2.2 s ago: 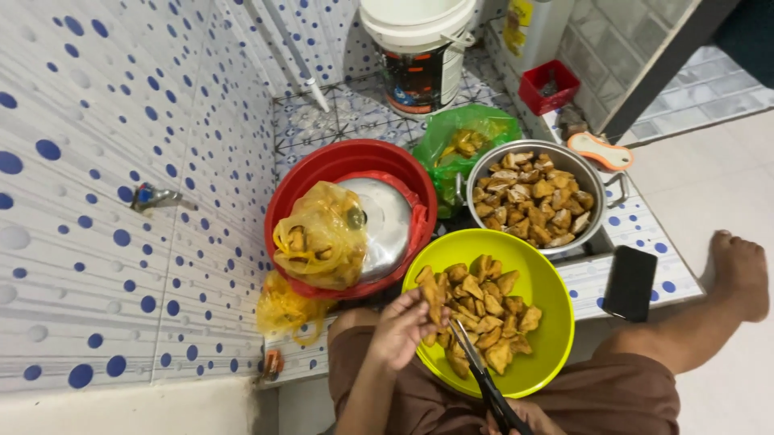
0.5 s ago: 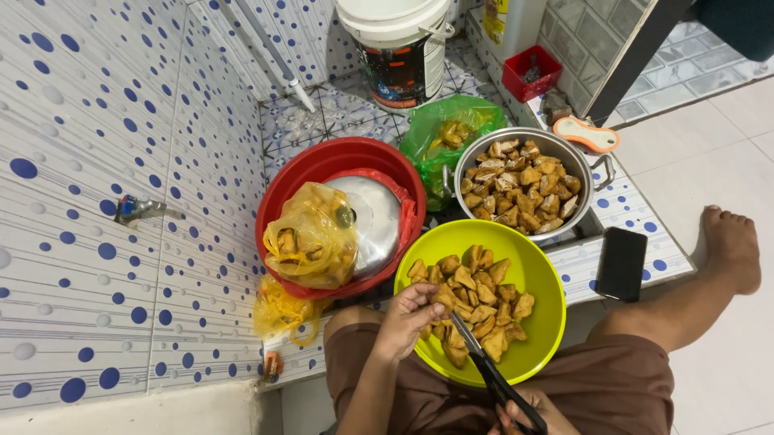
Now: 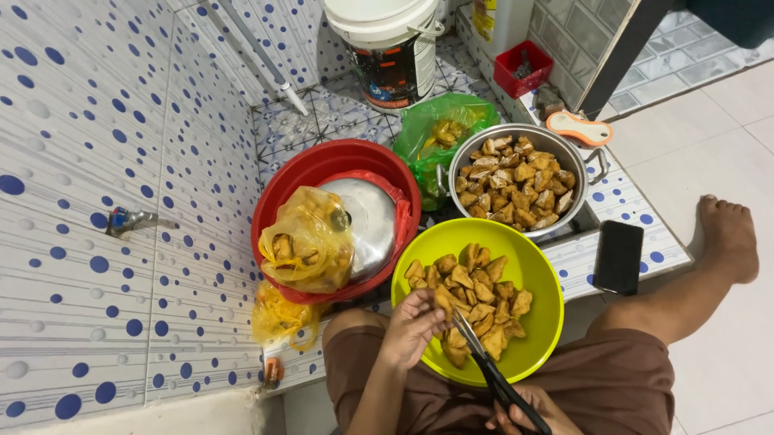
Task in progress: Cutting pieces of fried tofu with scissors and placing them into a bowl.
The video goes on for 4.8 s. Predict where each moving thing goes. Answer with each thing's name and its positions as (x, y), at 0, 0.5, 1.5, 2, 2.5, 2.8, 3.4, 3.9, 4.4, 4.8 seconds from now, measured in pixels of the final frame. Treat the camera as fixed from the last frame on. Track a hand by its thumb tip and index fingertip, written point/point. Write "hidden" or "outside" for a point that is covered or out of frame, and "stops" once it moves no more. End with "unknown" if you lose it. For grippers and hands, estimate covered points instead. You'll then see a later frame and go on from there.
black-handled scissors: (487, 366) (490, 361) (519, 345) (518, 345) (511, 345) (505, 347) (519, 338) (485, 378) (484, 369) (483, 369)
fried tofu piece: hidden hidden hidden hidden hidden hidden (382, 301) (432, 293) (439, 297) (437, 297)
left hand: (439, 312)/(437, 295) (453, 322)/(447, 309) (428, 303)/(430, 286) (300, 253)/(301, 247) (319, 252)/(305, 243) (296, 262)/(284, 248) (370, 312)/(370, 286) (423, 299)/(420, 273) (433, 304)/(429, 281) (431, 304)/(426, 282)
right hand: (513, 413)/(504, 419) (509, 404)/(510, 412) (551, 384)/(524, 398) (544, 385)/(519, 397) (541, 385)/(519, 395) (531, 386)/(515, 399) (542, 377)/(521, 391) (508, 424)/(505, 429) (511, 416)/(504, 420) (500, 412)/(505, 418)

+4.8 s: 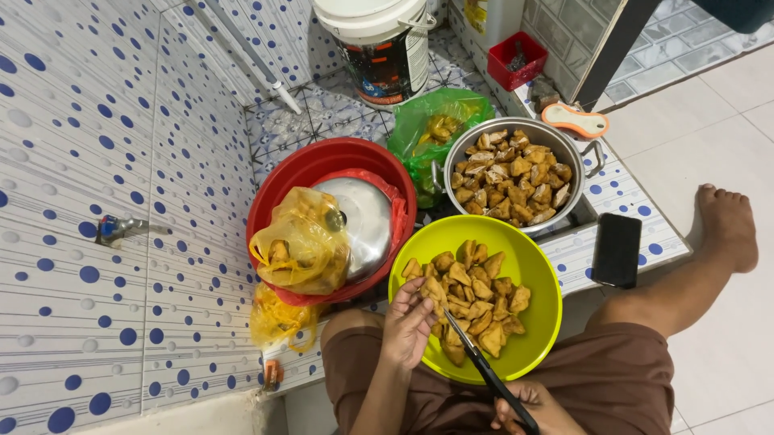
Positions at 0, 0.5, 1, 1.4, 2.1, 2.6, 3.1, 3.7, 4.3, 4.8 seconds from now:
black-handled scissors: (483, 366) (487, 359) (488, 359) (487, 356) (517, 331) (522, 334) (518, 336) (508, 337) stops
fried tofu piece: (434, 295) (448, 303) (451, 309) (453, 317) hidden hidden hidden hidden hidden hidden
left hand: (429, 303)/(423, 280) (443, 313)/(440, 289) (445, 317)/(444, 294) (447, 323)/(446, 301) (433, 333)/(439, 307) (320, 276)/(321, 264) (318, 266)/(320, 265) (344, 270)/(331, 271) (326, 277)/(318, 276) (278, 271)/(275, 258)
right hand: (500, 409)/(505, 414) (511, 404)/(502, 412) (514, 403)/(504, 412) (511, 397)/(507, 411) (543, 365)/(516, 384) (550, 367)/(523, 385) (547, 371)/(522, 391) (536, 369)/(512, 388) (532, 371)/(510, 391) (533, 376)/(509, 394)

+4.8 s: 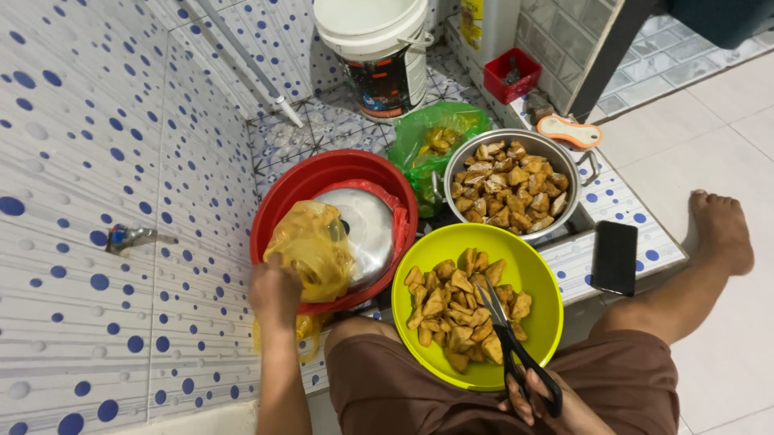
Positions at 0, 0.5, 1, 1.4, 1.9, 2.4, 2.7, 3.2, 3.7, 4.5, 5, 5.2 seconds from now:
black-handled scissors: (505, 337) (485, 354) (487, 363) (488, 363) (486, 362) (489, 353) (487, 351) (490, 347) (489, 348) (505, 338) stops
fried tofu piece: hidden (394, 287) (431, 284) (436, 287) (435, 286) (449, 296) (451, 298) (459, 311) (458, 312) hidden hidden hidden
left hand: (282, 271)/(279, 258) (382, 284)/(390, 271) (424, 292)/(425, 268) (432, 299)/(430, 275) (432, 299)/(431, 273) (446, 311)/(447, 285) (448, 313)/(449, 286) (454, 322)/(458, 296) (453, 323)/(456, 298) (365, 286)/(365, 273) (297, 262)/(295, 257) (293, 251)/(287, 251)
right hand: (536, 371)/(513, 391) (514, 411)/(499, 413) (514, 412)/(500, 415) (512, 408)/(508, 413) (506, 407)/(511, 412) (520, 395)/(505, 409) (514, 393)/(508, 407) (522, 387)/(509, 404) (513, 386)/(511, 404) (533, 371)/(514, 391) stops

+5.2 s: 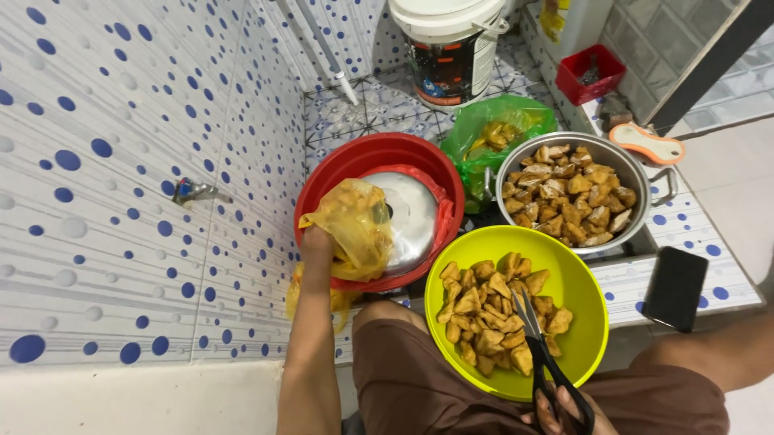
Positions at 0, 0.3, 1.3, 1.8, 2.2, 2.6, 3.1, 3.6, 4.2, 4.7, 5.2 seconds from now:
black-handled scissors: (537, 348) (534, 350) (518, 370) (514, 374) (513, 373) (513, 373) (510, 368) (517, 362) (515, 362) (535, 353) (536, 352)
fried tofu piece: hidden hidden (445, 294) (466, 293) (470, 294) (472, 295) (478, 305) (490, 317) (464, 305) hidden hidden
left hand: (330, 226)/(324, 225) (324, 234)/(317, 224) (439, 295)/(447, 273) (459, 295)/(463, 280) (463, 300)/(466, 278) (466, 303)/(469, 280) (475, 317)/(479, 290) (485, 327)/(490, 307) (462, 311)/(462, 294) (414, 281)/(414, 269) (339, 236)/(339, 233)
right hand: (566, 389)/(540, 403) (562, 391)/(536, 404) (547, 426)/(516, 421) (541, 431)/(523, 429) (542, 425)/(526, 430) (541, 426)/(526, 427) (531, 418)/(531, 424) (540, 412)/(528, 422) (540, 411)/(525, 420) (561, 398)/(536, 408) (564, 397)/(538, 406)

